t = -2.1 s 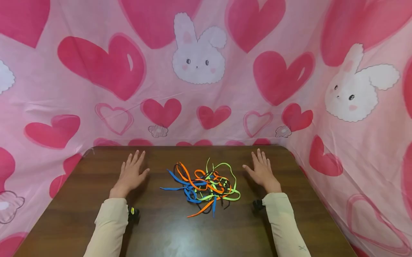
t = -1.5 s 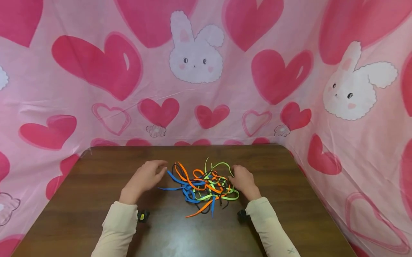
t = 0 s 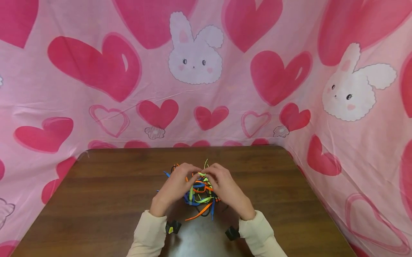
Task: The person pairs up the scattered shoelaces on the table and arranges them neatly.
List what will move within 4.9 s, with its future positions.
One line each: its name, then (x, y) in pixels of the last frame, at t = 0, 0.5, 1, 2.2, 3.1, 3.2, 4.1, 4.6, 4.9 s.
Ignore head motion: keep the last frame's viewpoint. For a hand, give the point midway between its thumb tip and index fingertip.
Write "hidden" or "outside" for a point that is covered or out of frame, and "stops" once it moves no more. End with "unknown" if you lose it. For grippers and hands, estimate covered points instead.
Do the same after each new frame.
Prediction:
neon green shoelace: (205, 176) (205, 179) (207, 179) (220, 173) (222, 178) (222, 178) (223, 177) (221, 174) (217, 173)
left hand: (202, 177) (197, 179) (188, 177) (168, 175) (160, 177) (159, 177) (150, 175) (144, 172) (139, 171)
right hand: (203, 177) (204, 182) (208, 183) (222, 177) (225, 182) (226, 183) (234, 183) (241, 179) (243, 177)

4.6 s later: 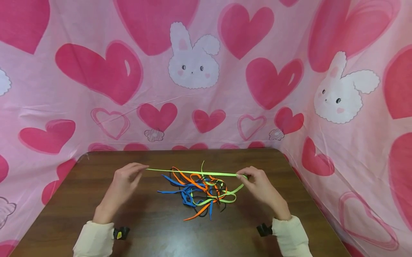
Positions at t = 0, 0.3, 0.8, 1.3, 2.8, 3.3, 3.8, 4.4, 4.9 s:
neon green shoelace: (218, 174) (214, 173) (209, 171) (206, 170) (198, 174) (194, 167) (195, 166) (193, 163) (193, 160)
left hand: (143, 172) (139, 171) (136, 169) (134, 168) (127, 173) (124, 167) stops
right hand: (237, 178) (239, 177) (244, 175) (249, 174) (261, 175) (262, 172) (263, 169) (262, 167) (259, 162)

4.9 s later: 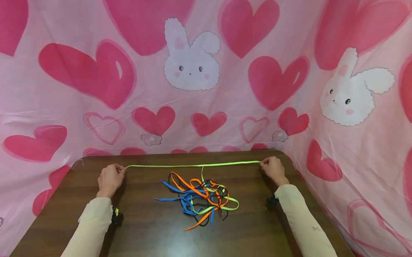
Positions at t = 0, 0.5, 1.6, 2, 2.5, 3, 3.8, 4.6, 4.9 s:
neon green shoelace: (225, 208) (225, 208) (225, 208) (225, 208) (225, 208) (225, 208) (225, 211) (220, 198) (223, 199)
left hand: (120, 172) (123, 168) (121, 172) (129, 165) (165, 164) (187, 182) (207, 191) (203, 192) (200, 192)
right hand: (262, 165) (261, 164) (261, 165) (248, 162) (219, 185) (218, 193) (210, 195) (213, 192) (215, 191)

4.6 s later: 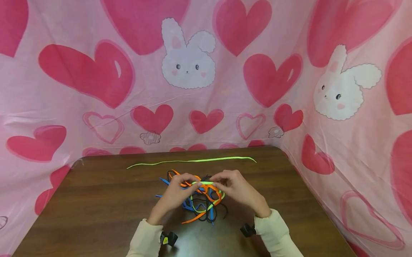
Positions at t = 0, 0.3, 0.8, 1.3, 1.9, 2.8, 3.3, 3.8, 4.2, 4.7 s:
neon green shoelace: (218, 192) (221, 193) (224, 184) (225, 176) (222, 170) (210, 169) (203, 172) (198, 174) (193, 176) (189, 174)
left hand: (201, 187) (199, 186) (189, 173) (174, 163) (156, 160) (139, 165) (129, 168) (119, 173) (116, 177) (108, 176)
right hand: (211, 186) (213, 186) (218, 176) (220, 174) (228, 175) (239, 175) (245, 177) (252, 179) (257, 179) (262, 175)

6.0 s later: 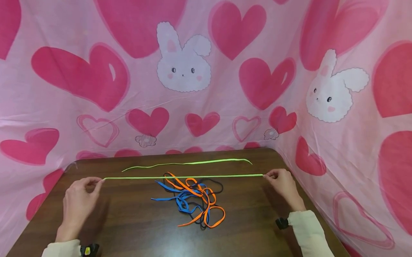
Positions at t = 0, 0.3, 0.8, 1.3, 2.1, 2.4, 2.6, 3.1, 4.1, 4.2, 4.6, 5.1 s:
neon green shoelace: (185, 177) (184, 176) (184, 172) (186, 170) (185, 171) (186, 170) (186, 170) (186, 169) (187, 165) stops
left hand: (98, 183) (99, 183) (103, 178) (109, 177) (113, 181) (114, 182) (115, 181) (117, 179) (121, 178) (122, 177) (120, 175) (120, 171)
right hand: (267, 178) (266, 177) (263, 175) (259, 173) (254, 172) (253, 172) (253, 171) (253, 170) (252, 167) (252, 167) (252, 168) (238, 162)

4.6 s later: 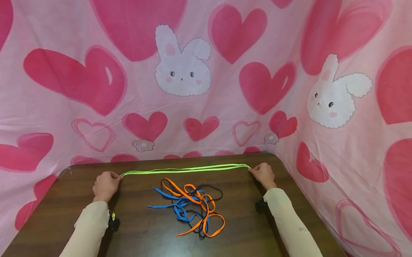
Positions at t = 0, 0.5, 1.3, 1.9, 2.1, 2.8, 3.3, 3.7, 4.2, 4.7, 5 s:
orange shoelace: (184, 195) (184, 195) (184, 198) (184, 207) (189, 199) (195, 191) (196, 186) (197, 187) (200, 188) (202, 191) (203, 192)
left hand: (117, 180) (116, 176) (175, 192) (189, 191) (194, 189) (186, 192) (167, 186) (159, 185) (151, 190) (149, 197) (144, 199)
right hand: (252, 173) (238, 167) (189, 210) (189, 218) (190, 206) (201, 196) (211, 194) (218, 194) (228, 195) (236, 195) (239, 196)

